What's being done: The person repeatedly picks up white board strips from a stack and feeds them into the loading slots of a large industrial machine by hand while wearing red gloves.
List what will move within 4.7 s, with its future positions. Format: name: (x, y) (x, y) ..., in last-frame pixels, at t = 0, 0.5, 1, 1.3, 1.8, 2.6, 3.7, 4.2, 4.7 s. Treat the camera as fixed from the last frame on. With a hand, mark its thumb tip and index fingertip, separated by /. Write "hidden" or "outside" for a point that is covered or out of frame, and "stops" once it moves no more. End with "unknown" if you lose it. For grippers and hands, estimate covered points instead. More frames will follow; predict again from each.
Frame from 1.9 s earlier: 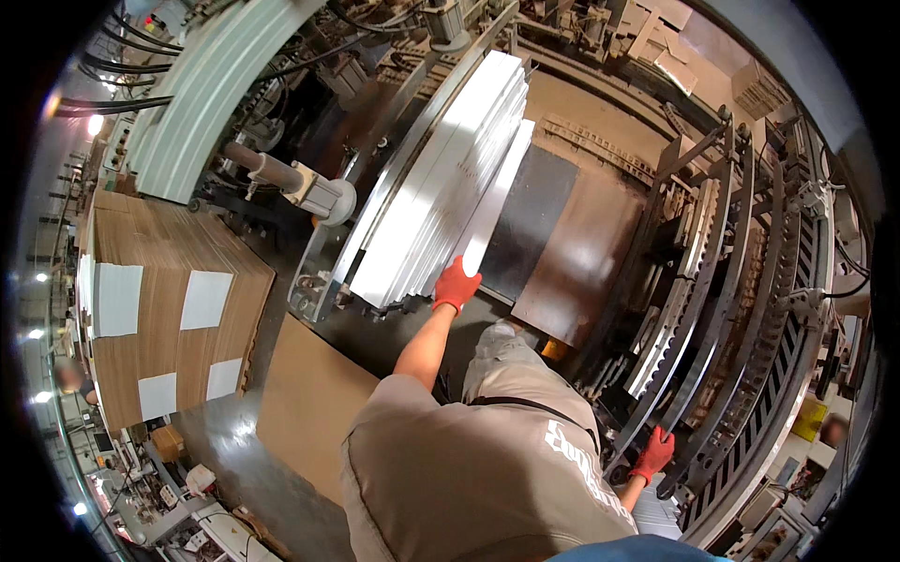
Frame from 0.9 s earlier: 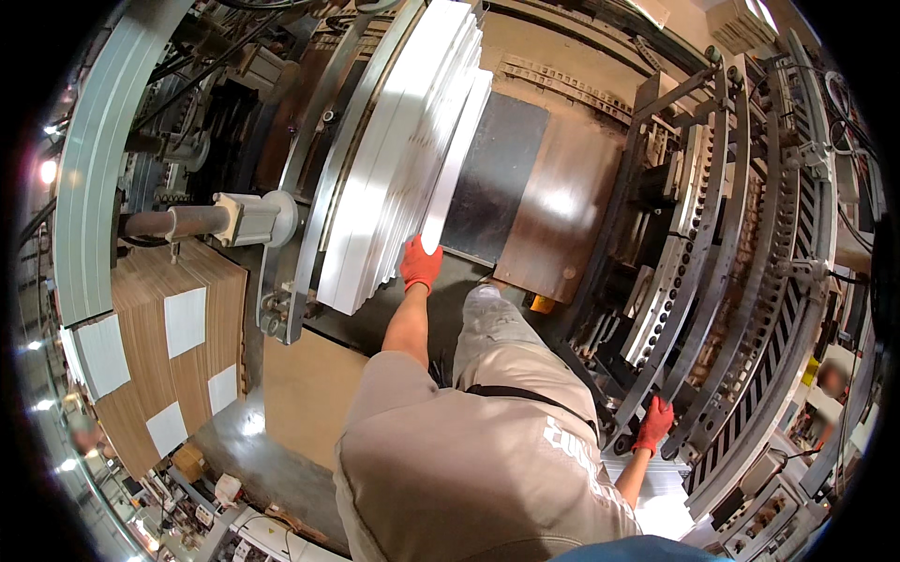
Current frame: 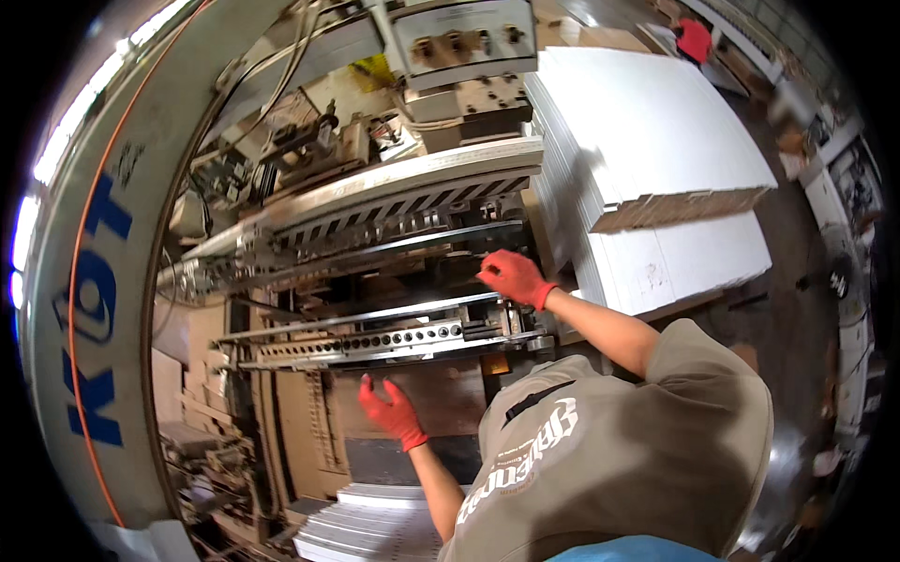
white board strip: (574, 138) (574, 138) (574, 138) (574, 138) (569, 130) (569, 120) (695, 132) (569, 245) (389, 265)
left hand: (388, 384)/(368, 379) (473, 341)/(460, 326) (472, 336)/(456, 321) (483, 332)/(471, 314) (482, 339)/(469, 321) (486, 337)/(472, 319) (579, 337)/(587, 338) (501, 310)/(480, 269) (364, 293)/(359, 295)
right hand: (486, 275)/(492, 270) (591, 195)/(590, 177) (591, 212)/(593, 199) (595, 214)/(612, 209) (596, 207)/(599, 202) (593, 189)/(592, 180) (633, 262)/(631, 234) (645, 206)/(631, 172) (554, 221)/(553, 215)

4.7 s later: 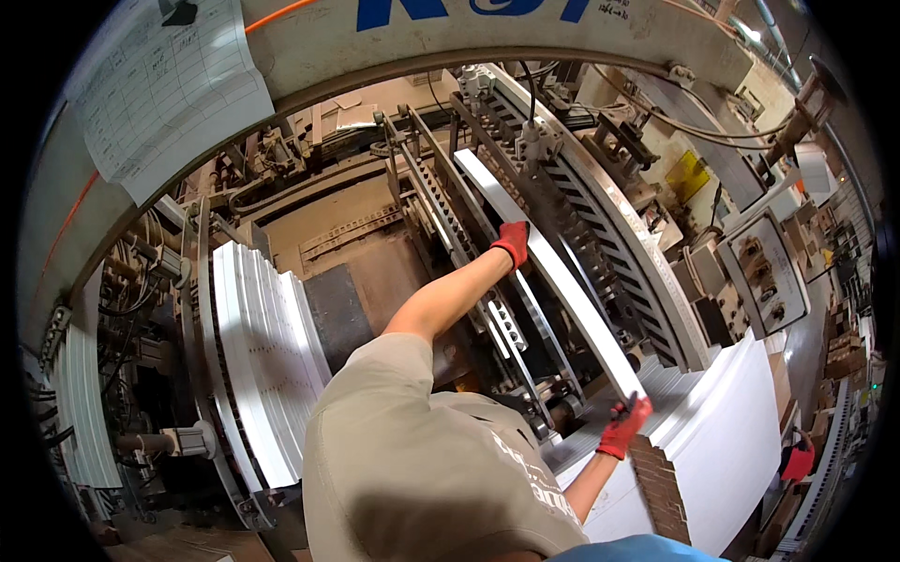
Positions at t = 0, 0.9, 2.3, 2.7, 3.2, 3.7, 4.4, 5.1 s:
white board strip: (554, 267) (558, 217) (561, 241) (556, 235) (559, 241) (564, 250) (569, 246) (539, 235)
left hand: (513, 248)/(508, 244) (559, 216)/(537, 195) (551, 228)/(557, 238) (550, 229)/(557, 239) (558, 233)/(562, 246) (558, 233)/(567, 242) (571, 267)/(575, 287) (574, 298)/(581, 306)
right hand: (640, 399)/(642, 395) (621, 339)/(620, 344) (548, 363)/(553, 358) (550, 362)/(555, 357) (553, 363)/(558, 358) (552, 363)/(560, 358) (601, 329)/(607, 329) (563, 385)/(569, 377)

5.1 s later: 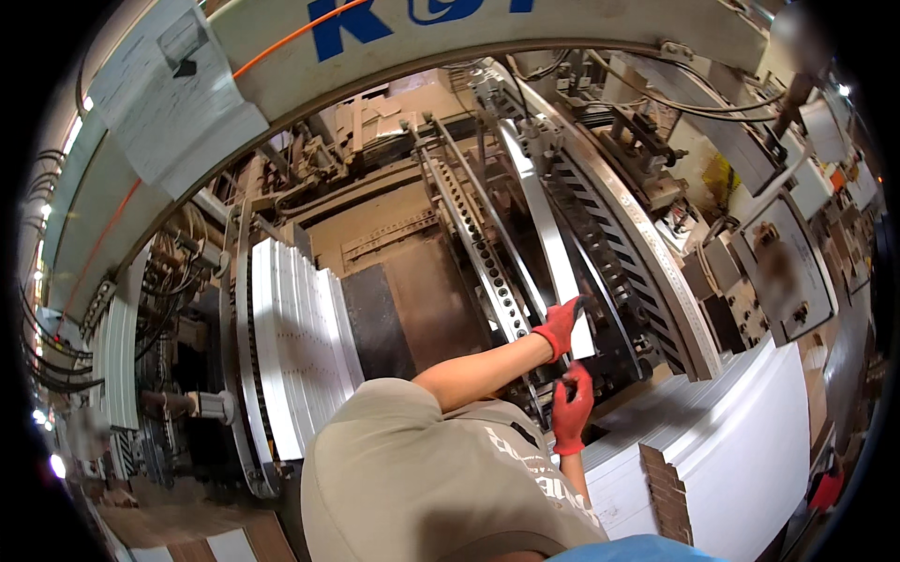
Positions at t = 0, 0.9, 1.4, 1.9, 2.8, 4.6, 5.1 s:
white board strip: (546, 232) (360, 310) (331, 342) (341, 338) stops
white board strip: hidden hidden hidden hidden (731, 395) (773, 440) (657, 526)
left hand: (583, 296)/(590, 306) (378, 403)/(355, 387) (360, 405)/(347, 402) (380, 375)/(369, 360) (542, 332)/(542, 318) (576, 356)/(582, 326) (535, 399)/(566, 378)
right hand: (561, 385)/(568, 377) (562, 341)/(569, 338) (571, 342)/(576, 343) (567, 352)/(573, 347) (663, 439)/(673, 448) (611, 485)/(631, 484) outside

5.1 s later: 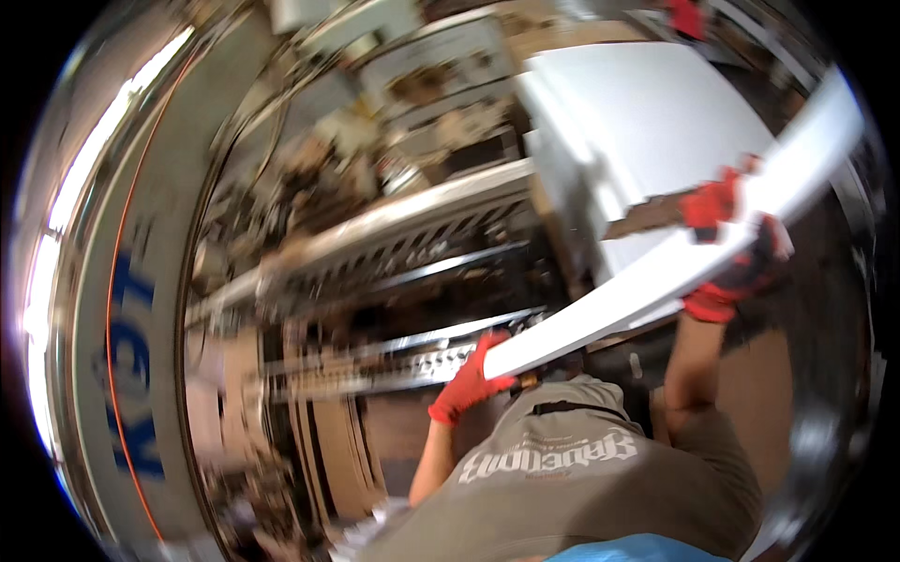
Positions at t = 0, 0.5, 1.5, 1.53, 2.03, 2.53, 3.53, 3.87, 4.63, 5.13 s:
white board strip: (668, 274) (461, 298) (366, 282) (365, 282) (361, 277) (387, 273) (391, 282) (392, 273) (396, 269) (388, 277)
left hand: (509, 376)/(498, 339) (445, 345)/(408, 330) (354, 287)/(332, 303) (354, 286)/(333, 302) (349, 289)/(335, 304) (378, 288)/(389, 277) (379, 287)/(393, 282) (381, 283)/(394, 274) (389, 281)/(405, 275) (390, 291)/(405, 294)
right hand: (772, 232)/(743, 173) (618, 233)/(613, 212) (484, 251)/(497, 242) (484, 250)/(495, 240) (468, 258)/(473, 259) (485, 347)/(473, 328) (487, 346)/(476, 329) (488, 342)/(478, 325) (488, 337)/(484, 325) (474, 290)/(479, 271)

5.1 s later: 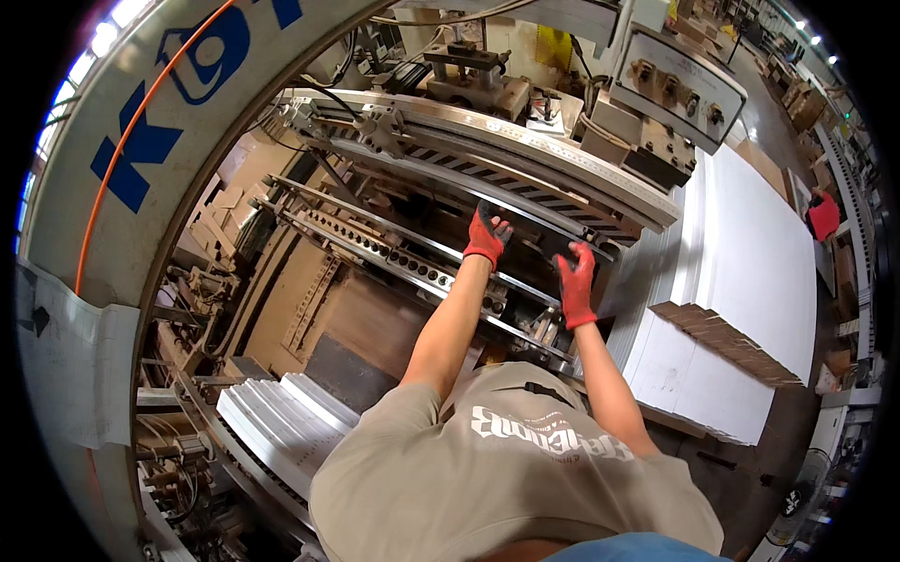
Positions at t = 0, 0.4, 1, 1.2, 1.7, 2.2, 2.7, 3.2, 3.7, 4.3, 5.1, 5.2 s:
white board strip: (478, 190) (483, 191) (399, 254) (364, 305) (333, 415) (342, 429) (351, 428) stops
white board strip: hidden hidden hidden hidden hidden hidden hidden hidden (693, 222) (702, 221) (697, 254) (696, 255)
left hand: (480, 201)/(489, 214) (499, 206)/(509, 220) (452, 303)/(441, 295) (425, 373)/(402, 358) (392, 449)/(372, 457) (405, 462)/(389, 469) (435, 434)/(426, 425) (455, 381)/(454, 383) (452, 277)/(428, 276) (436, 287)/(418, 283) stops
right hand: (557, 259)/(572, 247) (543, 256)/(556, 247) (547, 301)/(550, 288) (539, 301)/(540, 285) (537, 291)/(543, 281) (549, 286)/(551, 280) (578, 268)/(584, 262) (556, 286)/(569, 283) (555, 297)/(558, 291) (662, 298)/(673, 295) (636, 368)/(660, 363) (639, 369)/(661, 362)

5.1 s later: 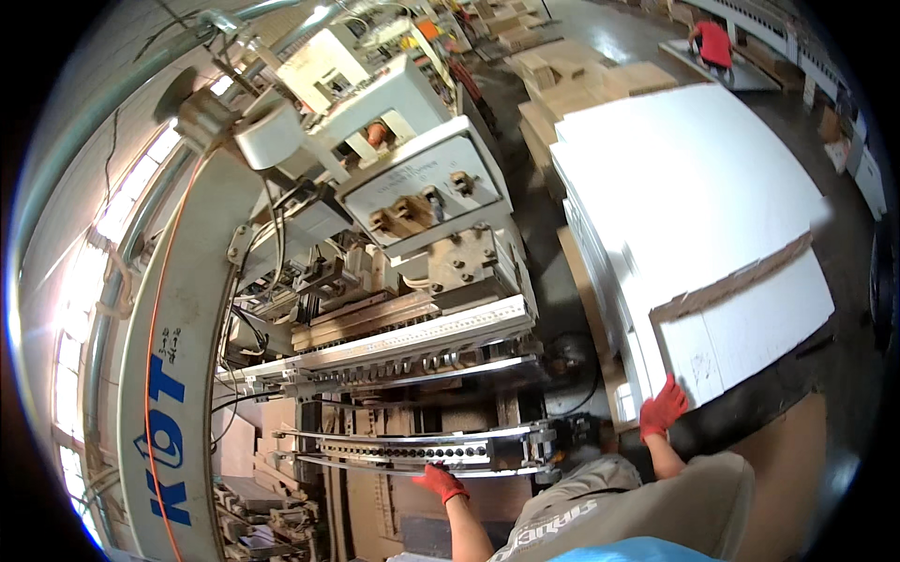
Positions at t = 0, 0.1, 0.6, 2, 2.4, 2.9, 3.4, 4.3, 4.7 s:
white board strip: (616, 267) (617, 268) (630, 253) (389, 392) (383, 379) (376, 373) (401, 361) (420, 371) (417, 370)
left hand: (428, 464)/(412, 463) (428, 463)/(413, 462) (459, 449)/(433, 441) (401, 395)/(394, 385) (401, 367)/(381, 377) (389, 364)/(370, 373) (405, 366)/(418, 353) (398, 373)/(408, 367) (399, 371)/(408, 362)
right hand: (652, 396)/(670, 375) (655, 394)/(672, 371) (637, 406)/(648, 390) (522, 352)/(529, 348) (510, 344)/(517, 341) (501, 352)/(505, 349) (500, 383)/(496, 361) (499, 434)/(495, 426) (500, 433)/(495, 424)

